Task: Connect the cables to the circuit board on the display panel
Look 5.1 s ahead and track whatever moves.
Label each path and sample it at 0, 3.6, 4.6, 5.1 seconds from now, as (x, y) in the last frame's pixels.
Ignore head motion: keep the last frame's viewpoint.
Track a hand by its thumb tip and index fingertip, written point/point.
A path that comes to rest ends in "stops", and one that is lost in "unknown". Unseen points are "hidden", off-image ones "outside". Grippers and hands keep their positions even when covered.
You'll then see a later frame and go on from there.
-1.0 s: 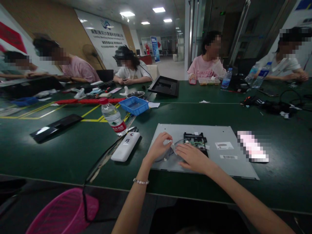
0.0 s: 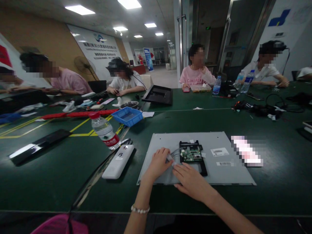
short white tape strip: (203, 155) (203, 155) (203, 153) (211, 151)
left hand: (171, 160)/(171, 155) (184, 161)/(186, 152) (192, 140)/(192, 142) (192, 138)/(190, 137)

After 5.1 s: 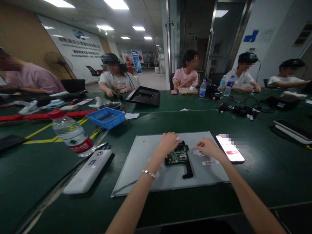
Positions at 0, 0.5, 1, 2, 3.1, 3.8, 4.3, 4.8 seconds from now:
long white tape strip: (153, 164) (153, 164) (146, 159) stops
left hand: (178, 140)/(177, 139) (150, 155)/(150, 150) (141, 152)/(145, 152) (171, 146)/(172, 144) stops
right hand: (198, 147)/(198, 148) (197, 149)/(195, 148) (199, 152)/(197, 151) (188, 142)/(185, 139) (182, 145)/(181, 147) (181, 143)/(177, 137) (181, 145)/(177, 143) (180, 146)/(177, 144)

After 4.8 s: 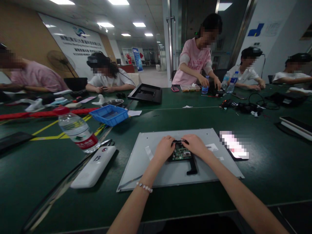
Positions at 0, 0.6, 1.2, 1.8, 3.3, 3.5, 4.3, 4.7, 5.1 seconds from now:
long white tape strip: (149, 152) (149, 152) (149, 152) (149, 152) (149, 152) (149, 152) (150, 153) (155, 152) (159, 158)
short white tape strip: (210, 146) (210, 146) (210, 146) (200, 146) (194, 152) stops
left hand: (174, 143)/(176, 141) (174, 143)/(176, 141) (174, 143)/(176, 141) (174, 143)/(176, 141) (184, 145)/(188, 143) (179, 141)/(182, 141) (148, 146)/(148, 143) (151, 144)/(152, 145) (153, 151)/(154, 150)
right hand: (183, 142)/(181, 140) (183, 141)/(180, 141) (204, 146)/(202, 141) (202, 147)/(200, 145) (198, 149)/(194, 149) (199, 148)/(195, 148) (200, 149)/(195, 149) (200, 149)/(196, 150) (193, 150)/(186, 145)

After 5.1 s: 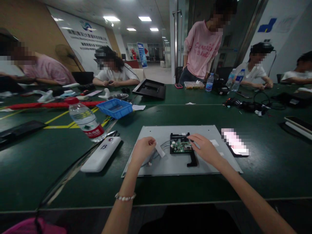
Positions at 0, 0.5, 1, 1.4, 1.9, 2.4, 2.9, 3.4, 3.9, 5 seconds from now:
long white tape strip: (160, 150) (160, 151) (160, 151) (160, 152) (160, 151) (160, 150) (157, 143) (149, 143) (147, 143) hidden
short white tape strip: (194, 147) (194, 148) (194, 148) (194, 148) (194, 148) (196, 145) (205, 144) stops
small white tape piece: (184, 134) (184, 134) (184, 134) (184, 134) (184, 134) (184, 134) (184, 134) (184, 134) (196, 131) (195, 132)
left hand: (155, 143)/(155, 142) (158, 155)/(161, 148) (160, 155)/(159, 146) (161, 155)/(160, 146) (161, 155)/(159, 145) (163, 152)/(162, 144) (159, 152)/(162, 151) (150, 152)/(153, 150) (151, 149)/(151, 144) (175, 151)/(175, 130)
right hand: (192, 144)/(186, 139) (163, 166)/(162, 159) (164, 177)/(161, 162) (172, 174)/(167, 158) (198, 147)/(195, 144) (200, 145)/(199, 146) (200, 139)/(197, 136) (187, 133)/(183, 133) (201, 134)/(196, 131) (197, 135)/(195, 133)

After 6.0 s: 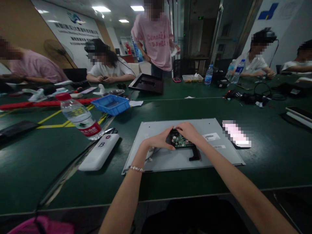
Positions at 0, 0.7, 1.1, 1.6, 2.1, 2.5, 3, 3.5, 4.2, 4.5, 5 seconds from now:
short white tape strip: (209, 136) (209, 136) (209, 136) (209, 136) (202, 138) (201, 138) (196, 138) stops
right hand: (178, 129)/(175, 130) (178, 126)/(175, 123) (177, 128)/(175, 127) (203, 133)/(201, 131) (206, 141)/(203, 139) (202, 140)/(200, 139) (198, 140)/(196, 138) (197, 141)/(195, 140) (197, 142)/(194, 140) (198, 144)/(195, 141) (198, 140)/(195, 139)

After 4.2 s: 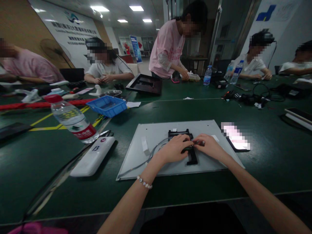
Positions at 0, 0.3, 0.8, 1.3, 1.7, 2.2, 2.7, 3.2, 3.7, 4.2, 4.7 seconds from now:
long white tape strip: (144, 144) (144, 144) (144, 144) (144, 144) (144, 145) (155, 149) (156, 152) (157, 152) (155, 151) stops
left hand: (187, 152)/(194, 146) (188, 152)/(195, 146) (183, 143)/(188, 136) (144, 142)/(145, 133) (144, 138)/(145, 137) (150, 143)/(151, 141) (157, 154)/(157, 149) (154, 154)/(157, 148) (154, 154)/(156, 147) (156, 154)/(157, 147) (159, 151)/(158, 143)
right hand: (196, 145)/(192, 143) (197, 147)/(193, 145) (196, 144)/(193, 142) (198, 142)/(194, 142) (199, 141)/(195, 141) (200, 140)/(196, 138) (199, 139)/(193, 137) (166, 159)/(160, 156) (161, 156)/(160, 157) (161, 163)/(160, 160) (190, 149)/(185, 145)

